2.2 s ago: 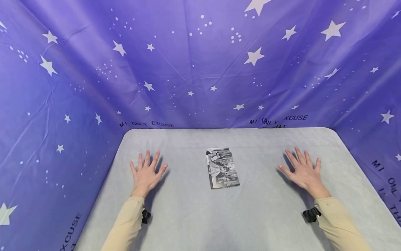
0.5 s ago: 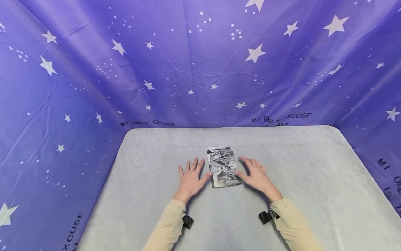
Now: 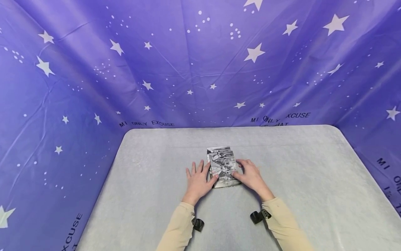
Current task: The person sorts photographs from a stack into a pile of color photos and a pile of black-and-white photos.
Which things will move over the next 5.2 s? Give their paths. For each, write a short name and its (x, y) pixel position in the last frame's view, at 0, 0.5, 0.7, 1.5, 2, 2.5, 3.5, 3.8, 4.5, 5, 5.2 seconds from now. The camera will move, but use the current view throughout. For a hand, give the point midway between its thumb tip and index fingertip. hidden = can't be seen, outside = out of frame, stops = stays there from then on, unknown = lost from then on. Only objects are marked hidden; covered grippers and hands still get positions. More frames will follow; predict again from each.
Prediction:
black-and-white group photo: (224, 167) (224, 168) (226, 168) (230, 164) (236, 164) (249, 165) (264, 168) (265, 169) stops
left hand: (216, 170) (216, 169) (216, 169) (220, 165) (226, 164) (240, 165) (258, 167) (259, 169) (260, 169) (258, 168) (256, 166)
right hand: (238, 167) (238, 167) (239, 165) (244, 163) (251, 163) (264, 165) (282, 168) (283, 169) (285, 170) (287, 166) (285, 166)

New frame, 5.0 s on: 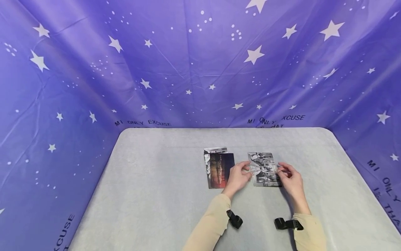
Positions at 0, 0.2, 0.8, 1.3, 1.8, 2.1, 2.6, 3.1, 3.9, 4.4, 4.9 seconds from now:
dark red sunset color photo: (222, 171) (222, 171) (222, 171) (222, 171) (222, 171) (223, 171) (221, 170) (218, 169) (201, 169) (191, 167) (180, 168)
left hand: (255, 168) (253, 167) (241, 164) (225, 163) (213, 168) (212, 169) (211, 170) (209, 170) (192, 169) (181, 169) (170, 169)
right hand: (282, 167) (281, 167) (271, 167) (259, 166) (243, 168) (237, 171) (234, 171) (231, 170) (214, 168) (203, 167) (192, 167)

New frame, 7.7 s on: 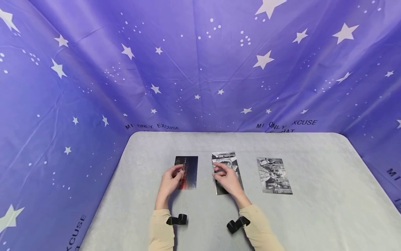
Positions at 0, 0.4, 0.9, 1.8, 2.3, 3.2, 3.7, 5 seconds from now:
high-contrast black-and-white portrait photo: (227, 175) (227, 175) (227, 175) (227, 175) (228, 176) (239, 177) (249, 180) (268, 175)
left hand: (185, 170) (195, 171) (207, 174) (218, 178) (218, 176) (229, 176) (239, 178) (259, 174)
right hand: (216, 170) (228, 170) (237, 171) (241, 175) (242, 176) (253, 176) (263, 178) (285, 174)

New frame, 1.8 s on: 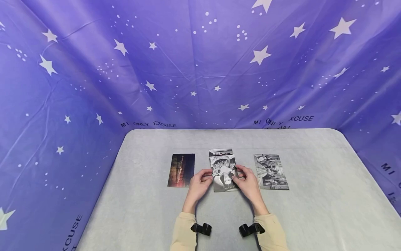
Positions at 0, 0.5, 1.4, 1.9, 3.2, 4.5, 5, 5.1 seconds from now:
high-contrast black-and-white portrait photo: (224, 173) (225, 174) (236, 175) (247, 177) (265, 172) (269, 171) stops
left hand: (215, 175) (215, 174) (226, 174) (236, 176) (256, 171) (263, 172) (257, 169) (255, 168)
right hand: (238, 173) (239, 173) (250, 173) (261, 175) (282, 171) stops

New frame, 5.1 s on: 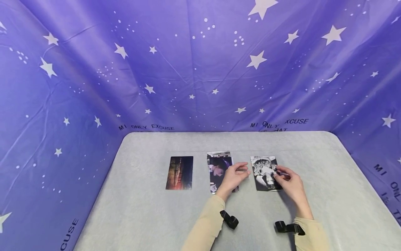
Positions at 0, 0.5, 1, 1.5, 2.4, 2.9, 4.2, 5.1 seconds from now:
purple color portrait photo: (222, 174) (222, 174) (222, 174) (222, 174) (221, 175) (218, 175) (204, 172) (189, 173)
left hand: (253, 170) (237, 168) (222, 167) (211, 170) (211, 174) (210, 174) (194, 169) (180, 170)
right hand: (280, 172) (268, 173) (256, 174) (246, 173) (236, 175) (232, 174) (217, 170) (202, 171)

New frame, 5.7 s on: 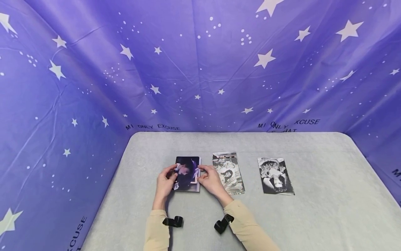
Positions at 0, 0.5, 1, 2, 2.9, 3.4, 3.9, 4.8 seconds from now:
pale black-and-white portrait photo: (229, 175) (229, 175) (229, 175) (229, 175) (229, 175) (228, 176) (229, 176) (239, 179)
left hand: (178, 171) (179, 172) (178, 172) (202, 172) (216, 177) (217, 178) (218, 177) (228, 178)
right hand: (201, 174) (198, 174) (200, 174) (228, 170) (243, 174) (243, 175) (244, 175) (251, 178)

